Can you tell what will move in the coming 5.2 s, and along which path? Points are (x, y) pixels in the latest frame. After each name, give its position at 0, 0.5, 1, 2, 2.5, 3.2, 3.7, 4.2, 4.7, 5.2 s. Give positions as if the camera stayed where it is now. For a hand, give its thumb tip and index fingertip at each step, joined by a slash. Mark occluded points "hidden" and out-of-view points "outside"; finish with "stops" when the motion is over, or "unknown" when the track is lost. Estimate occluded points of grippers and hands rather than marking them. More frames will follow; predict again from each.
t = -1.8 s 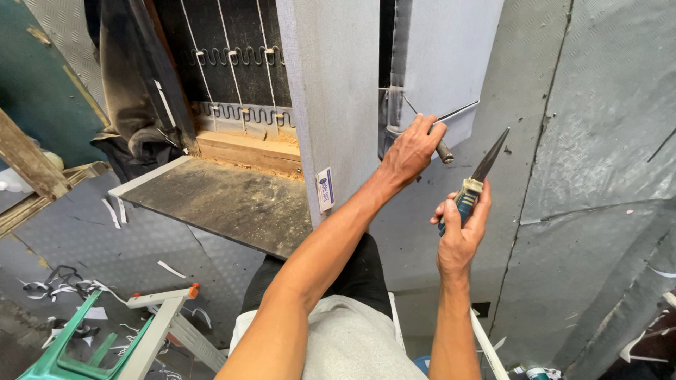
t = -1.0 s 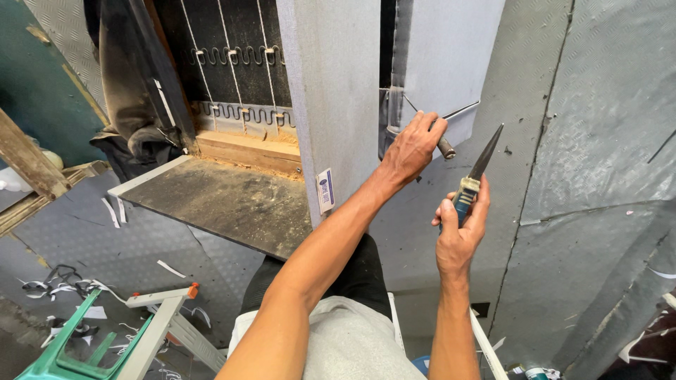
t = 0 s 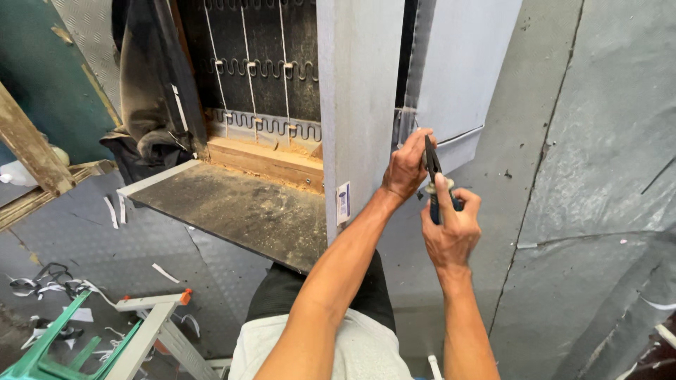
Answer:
needle-nose pliers with blue handles: (438, 183) (466, 209) (463, 199) (465, 194) (460, 197) (460, 195) (453, 202) (446, 191) (464, 184) (516, 215)
long screwdriver with dark handle: (425, 148) (431, 148) (429, 152) (422, 148) (424, 144) (427, 146) (423, 146) (423, 141) (443, 140) (489, 111)
left hand: (427, 153)/(433, 144) (428, 152)/(439, 146) (423, 150)/(436, 144) (420, 151)/(430, 144) (422, 148)/(431, 141) (423, 147)/(434, 140) (421, 147)/(431, 142) (419, 144)/(429, 139) (439, 146)/(451, 134) (500, 109)/(501, 100)
right hand: (430, 209)/(441, 180) (448, 207)/(469, 204) (441, 203)/(466, 191) (439, 213)/(473, 186) (436, 215)/(469, 188) (434, 216)/(469, 187) (435, 220)/(466, 193) (433, 201)/(449, 185) (442, 201)/(480, 175) (482, 227)/(527, 214)

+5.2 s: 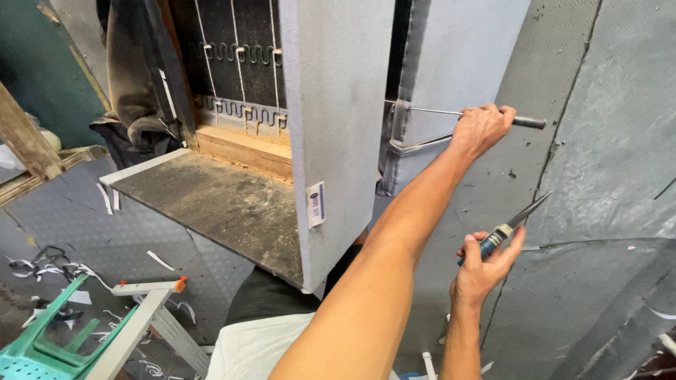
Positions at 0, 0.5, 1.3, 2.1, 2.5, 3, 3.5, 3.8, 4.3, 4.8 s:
needle-nose pliers with blue handles: (506, 229) (433, 187) (402, 138) (405, 137) (407, 137) (395, 136) (407, 133) (406, 131) (404, 124) (401, 125)
long screwdriver with dark handle: (484, 116) (507, 62) hidden hidden hidden hidden hidden hidden hidden hidden
left hand: (495, 114)/(496, 104) (511, 73)/(519, 53) (399, 14)/(409, 1) (397, 16)/(403, 9) (395, 17)/(401, 9) (395, 19)/(404, 8) (391, 25)/(397, 16) (391, 30)/(394, 27) (389, 33)/(386, 36) (396, 31)/(387, 36)
right hand: (469, 241)/(517, 228) (427, 203)/(438, 174) (421, 157)/(404, 131) (421, 155)/(407, 128) (419, 157)/(409, 128) (421, 151)/(398, 130) (425, 152)/(408, 127) (430, 147)/(408, 125) (426, 136)/(406, 121) (426, 133)/(400, 117)

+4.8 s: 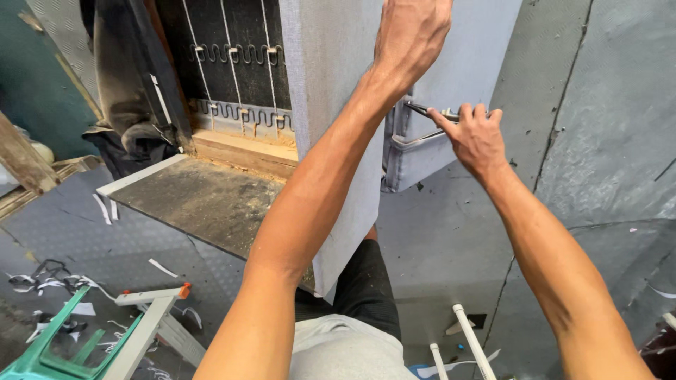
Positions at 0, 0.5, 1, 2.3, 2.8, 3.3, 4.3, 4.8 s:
needle-nose pliers with blue handles: (431, 113) (459, 168) (432, 203) (412, 210) (443, 193) (461, 219) (505, 212) (437, 175)
long screwdriver with dark handle: hidden hidden (444, 120) (435, 148) (425, 145) (432, 144) (493, 105) (527, 30)
left hand: (444, 8)/(433, 13) outside/(448, 1) (430, 116)/(440, 108) (434, 150)/(446, 143) (431, 145)/(437, 137) (436, 144)/(440, 138) (503, 103)/(503, 95) (514, 47)/(527, 25)
right hand: (458, 122)/(431, 104) (451, 165)/(453, 160) (424, 204)/(428, 202) (403, 210)/(407, 198) (422, 214)/(462, 179) (448, 211)/(461, 217) (468, 225)/(516, 207) (429, 194)/(439, 170)

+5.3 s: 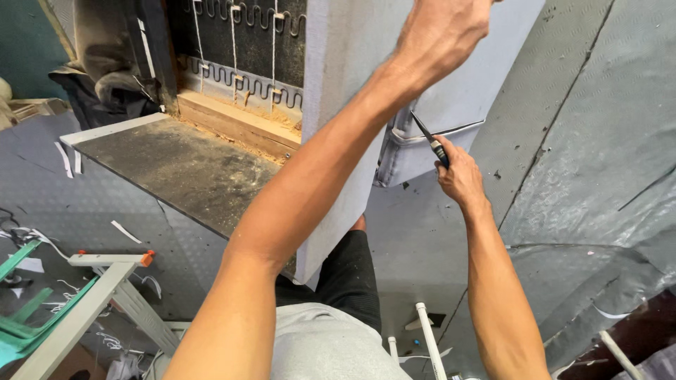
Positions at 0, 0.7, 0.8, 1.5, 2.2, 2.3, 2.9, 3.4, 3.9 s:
needle-nose pliers with blue handles: (434, 142) (464, 191) (451, 205) (441, 200) (441, 199) (442, 198) (439, 184) (444, 152) (510, 176)
long screwdriver with dark handle: (512, 31) (471, 8) (464, 5) (402, 95) (393, 104) (391, 106) (409, 124) (414, 128) (470, 131)
right hand: (437, 163)/(437, 135) (450, 198)/(458, 184) (441, 213)/(446, 200) (426, 215)/(433, 201) (427, 214)/(434, 202) (427, 212)/(434, 200) (429, 199)/(433, 177) (439, 176)/(430, 143) (476, 198)/(525, 168)

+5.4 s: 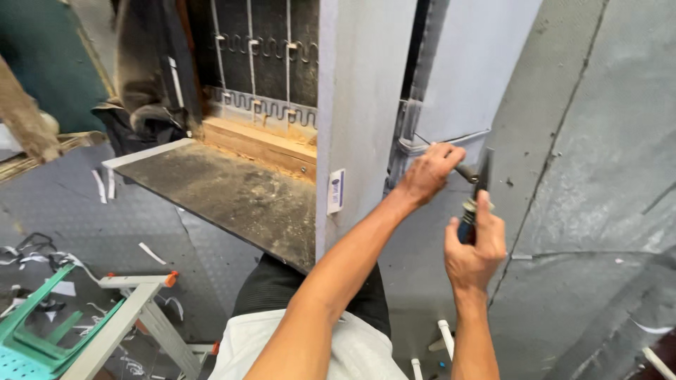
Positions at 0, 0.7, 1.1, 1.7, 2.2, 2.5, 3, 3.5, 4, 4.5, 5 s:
needle-nose pliers with blue handles: (474, 201) (454, 219) (426, 159) (427, 156) (422, 152) (426, 145) (432, 149) (453, 180) (420, 196) (423, 188) (427, 188)
long screwdriver with dark handle: (448, 159) (499, 100) (413, 31) (410, 25) (406, 27) (404, 29) (402, 32) (399, 35) (416, 43) (392, 63) (396, 56)
left hand: (443, 155)/(459, 146) (493, 107)/(508, 90) (423, 27)/(417, 28) (422, 21)/(417, 33) (420, 19)/(414, 33) (418, 23)/(418, 37) (413, 24)/(413, 38) (417, 26)/(415, 37) (430, 49)/(425, 38) (406, 65)/(403, 57) (411, 59)/(408, 52)
right hand: (454, 215)/(483, 186) (440, 233)/(456, 211) (433, 179)/(430, 152) (440, 177)/(428, 150) (439, 171)/(424, 146) (451, 159)/(427, 139) (442, 162)/(430, 140) (445, 185)/(444, 179) (415, 202)/(417, 198) (413, 196)/(418, 187) (416, 198)/(421, 189)

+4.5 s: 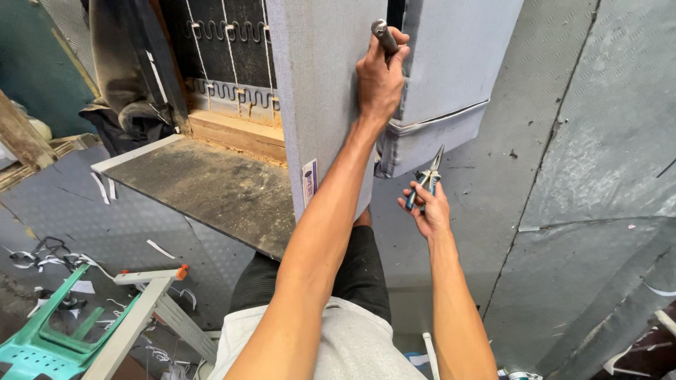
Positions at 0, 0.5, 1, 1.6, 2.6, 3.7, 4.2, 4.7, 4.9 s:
needle-nose pliers with blue handles: (429, 177) (433, 178) (438, 161) (430, 163) (448, 5) (491, 14) (508, 60) (481, 158) (481, 148)
long screwdriver with dark handle: (390, 45) (395, 37) (392, 34) (394, 31) (417, 28) (426, 28) (427, 24) (427, 20) (428, 18)
left hand: (406, 47)/(403, 38) (411, 39)/(407, 32) (408, 37)/(402, 31) (410, 34)/(404, 27) (425, 32)/(420, 16) (430, 28)/(432, 20) unknown
right hand: (418, 187)/(423, 176) (421, 189)/(427, 179) (424, 174)/(432, 160) (418, 177)/(425, 165) (458, 57)/outside (489, 31)/(495, 19) (484, 101)/(521, 46) (460, 184)/(489, 148) (460, 177)/(491, 140)

